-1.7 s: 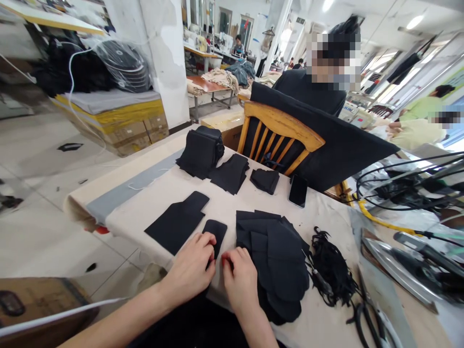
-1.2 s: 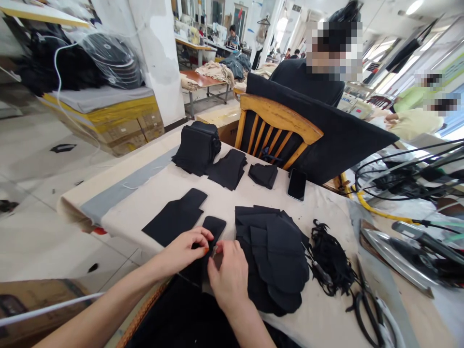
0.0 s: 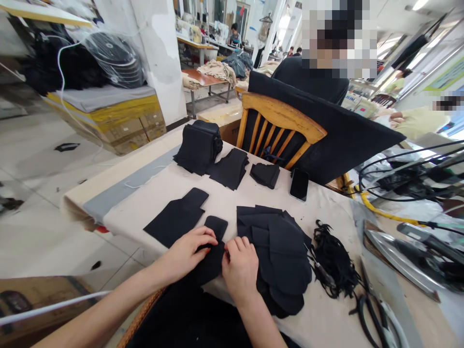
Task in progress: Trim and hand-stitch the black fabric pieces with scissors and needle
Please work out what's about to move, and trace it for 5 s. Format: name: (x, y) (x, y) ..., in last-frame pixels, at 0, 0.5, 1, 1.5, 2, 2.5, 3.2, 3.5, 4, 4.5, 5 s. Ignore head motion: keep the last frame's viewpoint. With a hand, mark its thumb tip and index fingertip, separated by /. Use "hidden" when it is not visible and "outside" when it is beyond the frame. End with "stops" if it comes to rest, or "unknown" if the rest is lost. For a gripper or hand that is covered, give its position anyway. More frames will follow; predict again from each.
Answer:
black fabric piece with narrow tab: (209, 251) (210, 253) (211, 253) (207, 252) (206, 248) (208, 246) (208, 248) (208, 249) (204, 256) (209, 253) (244, 297)
awl with dark handle: (323, 276) (323, 276) (323, 276) (323, 276) (323, 276) (323, 276) (323, 276) (323, 276) (323, 276) (323, 276) (322, 263)
left hand: (206, 249)/(219, 248) (206, 248)/(222, 246) (201, 255)/(225, 245) (212, 283)/(219, 247) (213, 254)/(222, 246) (216, 258)/(225, 248) (209, 253)/(216, 243) (207, 249)/(214, 232) (220, 221)/(222, 224) (226, 222)/(227, 229) (256, 269)/(255, 269)
right hand: (230, 250)/(225, 252) (233, 247)/(227, 248) (233, 251)/(223, 246) (228, 260)/(217, 246) (231, 259)/(221, 245) (230, 242)/(228, 248) (221, 245)/(215, 229) (223, 251)/(216, 230) (221, 258)/(215, 237) (241, 260)/(235, 242) (330, 269)/(323, 264)

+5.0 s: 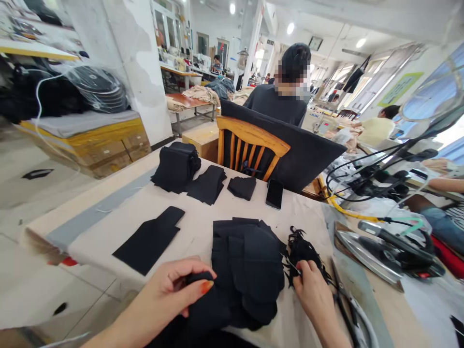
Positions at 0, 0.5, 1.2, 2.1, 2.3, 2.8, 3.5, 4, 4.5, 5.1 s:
black fabric piece with narrow tab: (199, 309) (200, 321) (201, 325) (197, 329) (195, 328) (194, 326) (192, 314) (144, 279) (150, 243) (155, 240)
awl with dark handle: (294, 270) (255, 289) (224, 301) (217, 304) (215, 303) (216, 301) (218, 286) (177, 252) (172, 219) (182, 219)
left hand: (211, 280)/(215, 281) (211, 291)/(216, 297) (204, 296)/(211, 306) (206, 298)/(209, 313) (207, 295)/(209, 314) (207, 292)/(209, 312) (203, 275)/(204, 269) (136, 269)/(138, 281) (143, 224)/(146, 221) (159, 240)/(170, 227)
right hand: (302, 274)/(296, 271) (265, 290)/(254, 288) (232, 293)/(232, 317) (222, 296)/(218, 342) (220, 296)/outside (221, 295)/(213, 347) (197, 291)/(210, 300) (157, 252)/(169, 261) (172, 220)/(173, 225) (179, 222)/(179, 226)

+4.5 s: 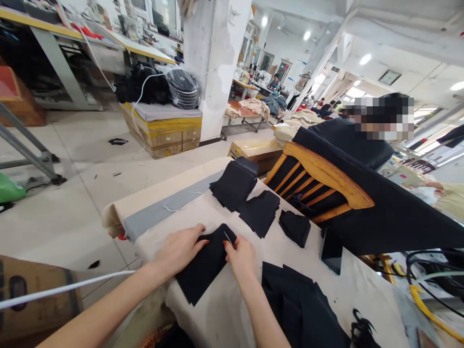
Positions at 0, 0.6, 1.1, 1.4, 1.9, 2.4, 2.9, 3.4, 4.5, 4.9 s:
awl with dark handle: (230, 241) (239, 245) (227, 253) (230, 249) (232, 252) (234, 250) (246, 257) (258, 263) stops
left hand: (205, 238)/(206, 233) (214, 261)/(225, 249) (211, 259)/(224, 248) (211, 259)/(224, 248) (217, 266)/(227, 253) (221, 272)/(227, 253) (220, 271)/(229, 255) (196, 242)/(194, 244) (205, 236)/(204, 241) (208, 236)/(204, 236)
right hand: (229, 242)/(230, 250) (236, 248)/(235, 252) (225, 266)/(223, 256) (230, 263)/(226, 253) (236, 260)/(231, 260) (236, 257)/(232, 261) (253, 254)/(248, 244) (216, 250)/(209, 242) (215, 248)/(208, 239) (215, 249)/(209, 237)

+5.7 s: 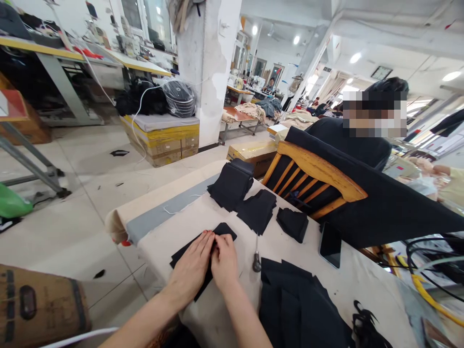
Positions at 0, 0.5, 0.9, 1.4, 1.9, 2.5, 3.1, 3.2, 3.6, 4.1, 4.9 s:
awl with dark handle: (257, 259) (257, 259) (257, 259) (266, 269) (257, 272) (268, 269) outside outside outside outside (356, 329)
black fabric piece with rounded end: (320, 311) (320, 311) (320, 311) (320, 311) (320, 311) (320, 311) (320, 311) (304, 325) (339, 347) (345, 337) (308, 314)
left hand: (207, 256)/(215, 239) (223, 270)/(222, 242) (225, 280)/(224, 246) (224, 277)/(226, 247) (223, 270)/(223, 241) (234, 242)/(238, 228) (307, 338)/(303, 322) (314, 347)/(313, 328) outside (372, 336)/(360, 346) (325, 323)/(314, 298)
right hand: (218, 248)/(210, 237) (223, 239)/(218, 229) (224, 235)/(220, 225) (280, 275)/(271, 267) (278, 299)/(267, 293) (274, 255)/(270, 251) outside outside outside outside (339, 328)/(331, 308)

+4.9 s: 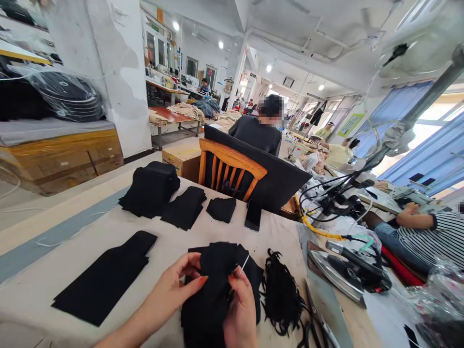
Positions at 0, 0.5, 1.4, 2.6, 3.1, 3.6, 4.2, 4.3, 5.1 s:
awl with dark handle: (241, 272) (247, 287) (228, 282) (225, 278) (233, 275) (231, 284) (211, 306) (212, 299) (209, 300)
black fabric piece with rounded end: (217, 280) (216, 298) (210, 276) (204, 271) (206, 277) (206, 272) (196, 284) (192, 285) (192, 295)
left hand: (210, 278)/(211, 265) (203, 274)/(204, 284) (202, 288)/(198, 283) (205, 282)/(199, 277) (197, 277)/(199, 260) (206, 278)/(201, 288) (198, 279)/(197, 278) (199, 279)/(195, 276) (199, 284)/(190, 286)
right hand: (232, 277)/(231, 266) (236, 276)/(236, 264) (232, 285)/(222, 280) (219, 278)/(214, 274) (216, 282)/(218, 280) (215, 288)/(219, 290) (210, 295)/(201, 299) (210, 293)/(203, 298) (207, 293)/(202, 294)

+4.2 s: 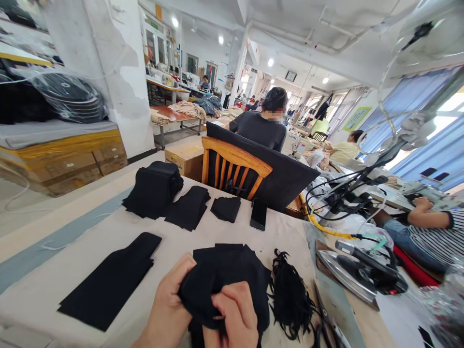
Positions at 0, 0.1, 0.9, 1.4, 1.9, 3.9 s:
awl with dark handle: (220, 317) (220, 309) (217, 312) (210, 330) hidden (235, 279)
black fabric piece with rounded end: (202, 291) (199, 292) (199, 304) (194, 303) (206, 308) (215, 319)
left hand: (205, 285)/(203, 284) (205, 285)/(201, 283) (205, 291)/(196, 293) (203, 293)/(202, 289) (207, 303)/(209, 297) unknown
right hand: (217, 303)/(208, 308) (218, 301)/(210, 306) (215, 302)/(209, 303) (213, 309)/(203, 304) (227, 300)/(219, 300) (226, 279)/(228, 299)

